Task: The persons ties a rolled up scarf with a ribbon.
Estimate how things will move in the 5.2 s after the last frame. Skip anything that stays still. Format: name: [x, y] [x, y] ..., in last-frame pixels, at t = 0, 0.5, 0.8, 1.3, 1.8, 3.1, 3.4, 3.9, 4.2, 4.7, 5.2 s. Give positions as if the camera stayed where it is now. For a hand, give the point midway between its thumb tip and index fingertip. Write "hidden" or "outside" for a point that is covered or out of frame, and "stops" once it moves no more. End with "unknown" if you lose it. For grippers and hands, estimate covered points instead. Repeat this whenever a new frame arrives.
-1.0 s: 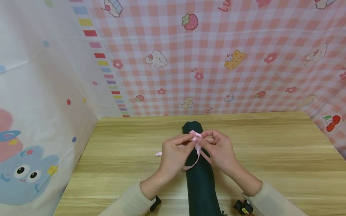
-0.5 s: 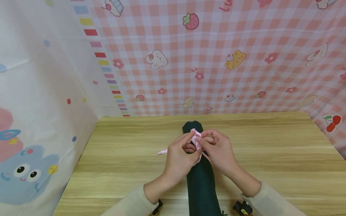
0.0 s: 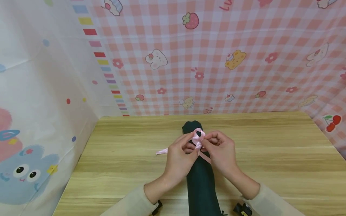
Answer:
pink satin ribbon: [198, 142] [197, 141] [197, 142] [195, 144] [195, 146] [199, 152] [201, 151] [204, 154] [203, 156] [207, 157] [210, 156]
left hand: [196, 138] [196, 139] [195, 139] [194, 139] [193, 140] [196, 145] [198, 147] [195, 150] [195, 150] [193, 149] [178, 150]
right hand: [200, 137] [196, 140] [197, 140] [195, 146] [194, 149] [197, 152] [201, 149] [207, 149] [208, 152] [212, 155] [231, 153]

